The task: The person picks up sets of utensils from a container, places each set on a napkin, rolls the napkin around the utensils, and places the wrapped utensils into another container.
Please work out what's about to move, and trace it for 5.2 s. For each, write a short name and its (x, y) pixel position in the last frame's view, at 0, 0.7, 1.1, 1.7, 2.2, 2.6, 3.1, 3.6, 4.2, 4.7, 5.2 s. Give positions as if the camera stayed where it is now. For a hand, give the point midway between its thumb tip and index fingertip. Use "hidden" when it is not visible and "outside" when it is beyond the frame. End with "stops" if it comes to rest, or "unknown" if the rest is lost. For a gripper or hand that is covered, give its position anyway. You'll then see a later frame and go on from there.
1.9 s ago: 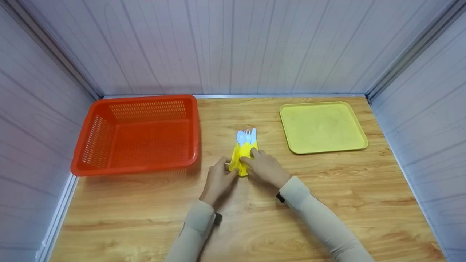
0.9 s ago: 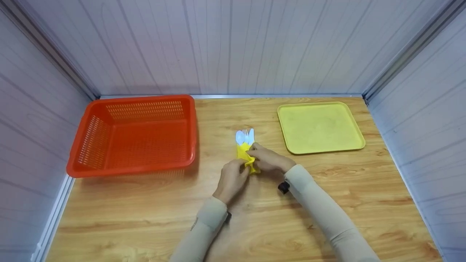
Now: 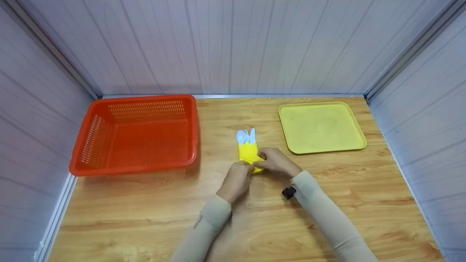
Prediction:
left hand: (248, 170) (247, 166) (241, 156) (248, 160) (249, 158) (250, 158) (252, 158) (252, 156) (253, 153) (251, 157) (250, 159)
right hand: (255, 161) (256, 162) (255, 162) (255, 161) (256, 161) (257, 161) (258, 162) (258, 161) (259, 159) (262, 165) (262, 167)

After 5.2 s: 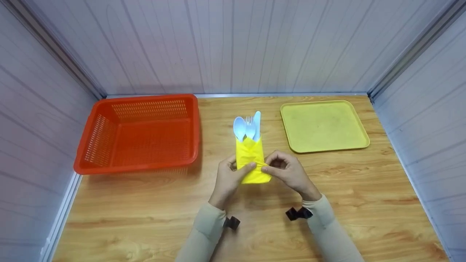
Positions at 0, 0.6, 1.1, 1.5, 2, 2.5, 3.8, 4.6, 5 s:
yellow napkin bundle with plastic cutlery: (250, 149) (241, 143) (245, 143) (248, 145) (249, 145) (248, 146) (178, 128) (182, 137) (183, 138)
left hand: (251, 158) (243, 151) (248, 151) (249, 154) (249, 158) (249, 158) (177, 137) (178, 144) (179, 146)
right hand: (262, 166) (254, 159) (254, 158) (255, 164) (255, 165) (254, 164) (262, 169) (260, 171) (259, 172)

